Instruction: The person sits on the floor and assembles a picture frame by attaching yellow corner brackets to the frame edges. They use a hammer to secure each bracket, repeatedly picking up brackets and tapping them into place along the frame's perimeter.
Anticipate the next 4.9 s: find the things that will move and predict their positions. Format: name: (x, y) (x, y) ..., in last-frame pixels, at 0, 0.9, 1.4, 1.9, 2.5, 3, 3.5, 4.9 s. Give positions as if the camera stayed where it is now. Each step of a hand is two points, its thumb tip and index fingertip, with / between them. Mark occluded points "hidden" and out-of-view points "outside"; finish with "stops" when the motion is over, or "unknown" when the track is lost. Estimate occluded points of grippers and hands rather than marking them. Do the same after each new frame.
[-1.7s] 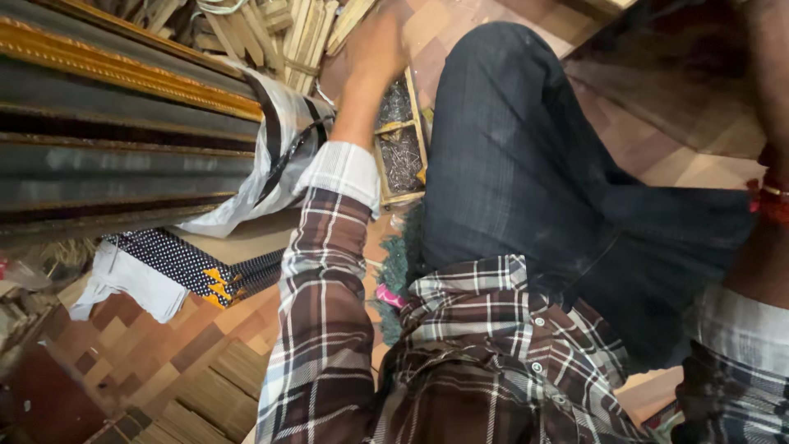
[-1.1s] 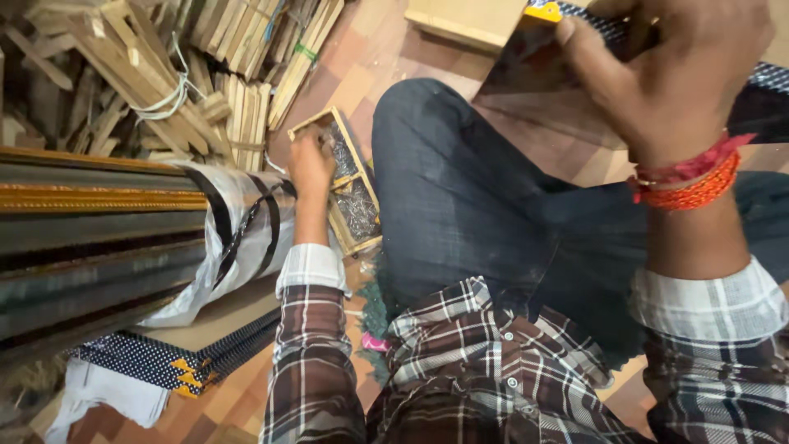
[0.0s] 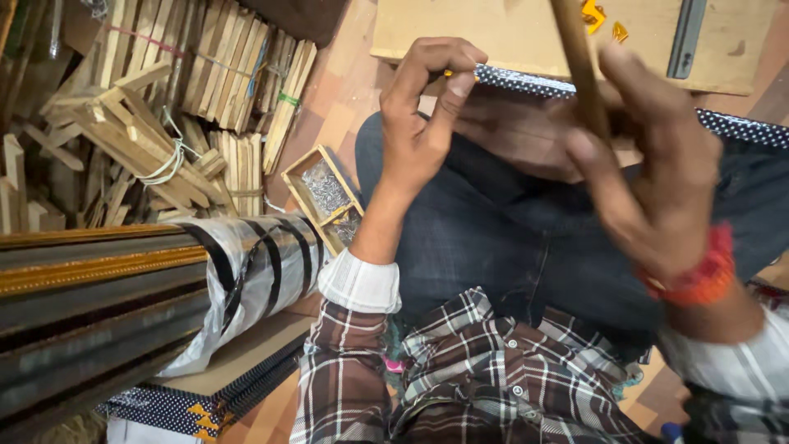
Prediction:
picture frame with black polka-dot border: (579, 130) (604, 111) (622, 95) (626, 89) (626, 91) (436, 55) (439, 38) (424, 46)
hammer with wooden handle: (582, 68) (623, 89) (577, 79) (721, 55) (575, 73) (550, 270) stops
yellow corner bracket: (448, 73) (463, 42) (480, 25) (484, 20) (482, 27) (403, 1) outside outside
yellow corner bracket: (619, 32) (619, 32) (619, 32) (619, 32) (619, 32) (619, 32) (640, 5) (600, 38)
left hand: (470, 72)/(467, 66) (481, 41)/(470, 17) (505, 36)/(492, 6) (505, 35)/(488, 7) (501, 38)/(483, 6) outside (586, 70)/(617, 13) (566, 64)/(591, 17)
right hand: (581, 137)/(599, 75) (667, 187)/(660, 136) (682, 180)/(662, 128) (711, 170)/(708, 109) (678, 176)/(650, 117) (589, 234)/(599, 217) (627, 12)/(649, 5) (588, 48)/(621, 43)

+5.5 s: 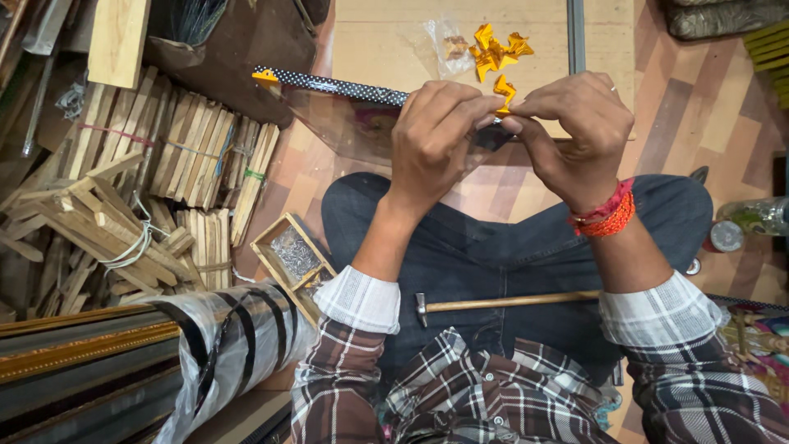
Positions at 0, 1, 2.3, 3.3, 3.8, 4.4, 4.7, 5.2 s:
picture frame with black polka-dot border: (376, 117) (394, 111) (375, 123) (386, 111) (376, 112) stops
hammer with wooden handle: (508, 301) (508, 301) (508, 301) (565, 236) (587, 181) (641, 181) (688, 173) (579, 160)
yellow corner bracket: (264, 76) (270, 52) (264, 78) (272, 77) (267, 83) (265, 80) (264, 75) (264, 73)
yellow corner bracket: (503, 110) (508, 94) (502, 126) (523, 125) (519, 133) (509, 128) (509, 122) (508, 120)
left hand: (485, 118)/(497, 96) (288, 224)/(281, 218) (450, 134)/(451, 121) (494, 133)/(495, 121) (490, 139)/(484, 126) (495, 136)/(492, 94) (493, 130)/(494, 79) (490, 131)/(492, 81)
right hand: (505, 110)/(522, 111) (520, 106)/(531, 104) (509, 131)/(520, 126) (576, 273)/(576, 241) (630, 238)/(619, 199) (627, 232)/(632, 192) (642, 232)/(660, 188) (630, 231)/(616, 187)

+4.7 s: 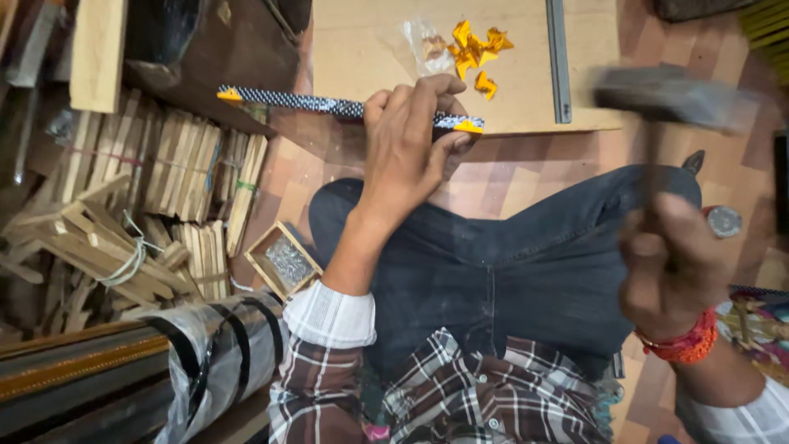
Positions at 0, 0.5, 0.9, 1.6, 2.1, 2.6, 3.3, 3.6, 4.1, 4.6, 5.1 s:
picture frame with black polka-dot border: (345, 123) (345, 122) (343, 123) (346, 121) (488, 164) (472, 181) (471, 174) (472, 175) (500, 178) (495, 174) (498, 172)
hammer with wooden handle: (653, 166) (548, 157) (544, 155) (555, 175) (413, 91) (329, 100) (326, 95) (326, 94) (336, 106) (370, 122) (417, 184)
yellow corner bracket: (467, 126) (467, 125) (465, 127) (464, 123) (395, 147) (342, 166) (341, 160) (341, 161) (354, 163) (369, 160) (357, 161)
left hand: (463, 132)/(456, 82) (460, 133)/(454, 84) (461, 134)/(450, 80) (478, 134)/(462, 109) (347, 144)/(340, 139) (283, 209)/(269, 207) (275, 242)/(270, 243) (271, 247)/(267, 240) (336, 179)/(331, 171) (364, 160)/(363, 156) (365, 156)/(366, 153)
right hand: (618, 225)/(629, 182) (608, 225)/(587, 183) (601, 220)/(576, 174) (570, 242)/(574, 195) (419, 187)/(426, 151) (350, 176)/(357, 161) (347, 167)/(357, 161) (348, 166)/(358, 162) (372, 169)/(373, 157) (392, 167)/(385, 142) (490, 229)/(457, 200)

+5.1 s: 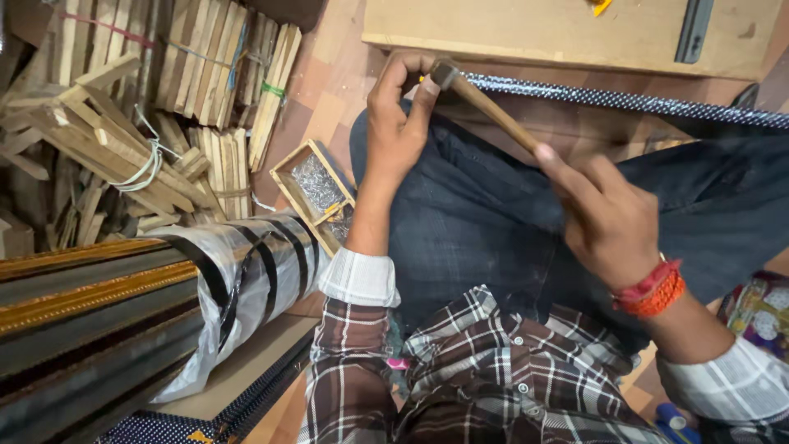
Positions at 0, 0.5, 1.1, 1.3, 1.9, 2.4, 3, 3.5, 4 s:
picture frame with black polka-dot border: (604, 120) (607, 118) (607, 114) (608, 113) (606, 117) (424, 99) (430, 71) (438, 47) (442, 53)
hammer with wooden handle: (508, 123) (542, 123) (581, 120) (527, 97) (524, 105) (551, 257) stops
yellow corner bracket: (423, 79) (424, 74) (439, 66) (440, 67) (436, 67) (378, 37) outside outside outside
yellow corner bracket: (600, 6) (600, 6) (600, 6) (600, 6) (600, 6) (600, 6) outside outside (619, 41)
left hand: (435, 74)/(435, 69) (437, 71)/(423, 49) (456, 77)/(447, 55) (456, 76)/(448, 53) (452, 75)/(443, 53) (260, 9)/(258, 0) (584, 113)/(587, 83) (596, 70)/(598, 51) (607, 54)/(607, 33)
right hand: (572, 189)/(548, 150) (581, 177)/(561, 138) (599, 166)/(577, 127) (598, 174)/(574, 136) (583, 174)/(563, 129) (608, 175)/(617, 170) (607, 12)/(619, 7) outside (626, 39)/(610, 42)

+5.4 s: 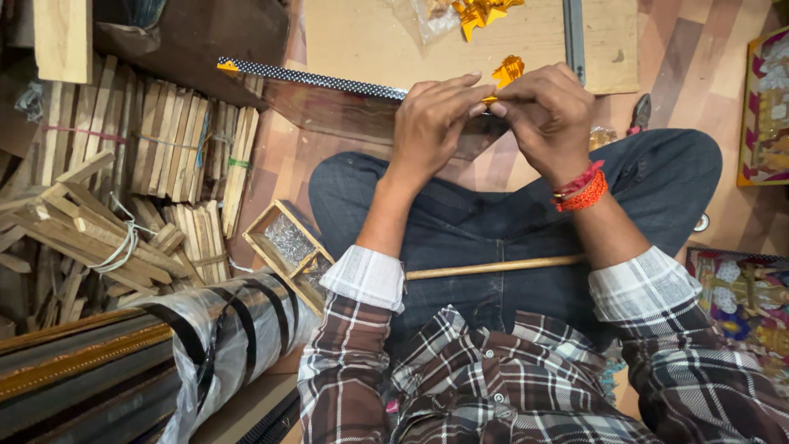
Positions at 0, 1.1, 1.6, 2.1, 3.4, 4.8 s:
hammer with wooden handle: (493, 266) (493, 266) (493, 266) (493, 266) (567, 195) (604, 168)
yellow corner bracket: (489, 100) (506, 97) (506, 98) (506, 101) (520, 113) (515, 120)
left hand: (475, 108)/(489, 85) (283, 219)/(284, 215) (285, 229)/(283, 223) (301, 179)/(294, 171) (494, 115)/(500, 107) (497, 118)/(495, 97)
right hand: (497, 104)/(505, 94) (516, 106)/(524, 101) (516, 107)/(523, 106) (513, 109)/(520, 108) (571, 242)/(574, 214) (607, 223)/(609, 187)

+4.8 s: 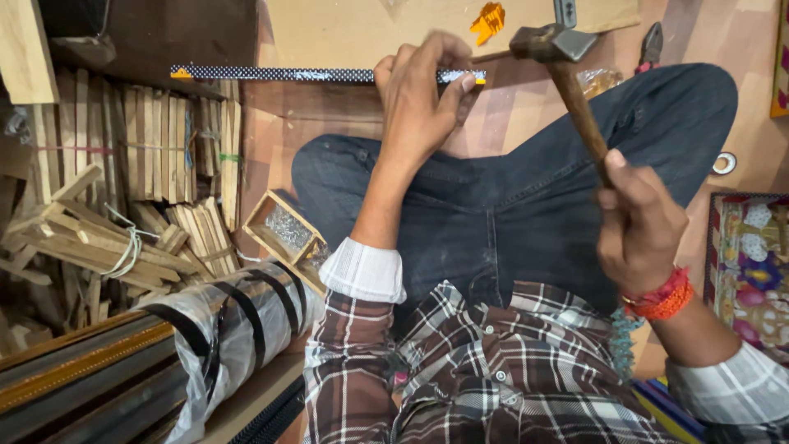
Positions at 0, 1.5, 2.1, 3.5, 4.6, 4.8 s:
picture frame with black polka-dot border: (327, 91) (324, 91) (327, 90) (424, 134) (461, 134) (476, 134)
hammer with wooden handle: (584, 123) (581, 112) (552, 136) hidden (345, 69) (337, 71)
yellow corner bracket: (480, 81) (471, 82) (471, 81) (340, 100) (337, 111) (344, 113)
left hand: (470, 79)/(465, 57) (467, 90)/(454, 48) (484, 95)/(472, 70) (282, 202)/(276, 201) (326, 129)/(307, 122) (341, 118)/(337, 109)
right hand: (599, 182)/(593, 143) (615, 182)/(593, 140) (579, 201)/(576, 165) (390, 116)/(392, 112) (379, 120)/(380, 106) (375, 122)/(365, 107)

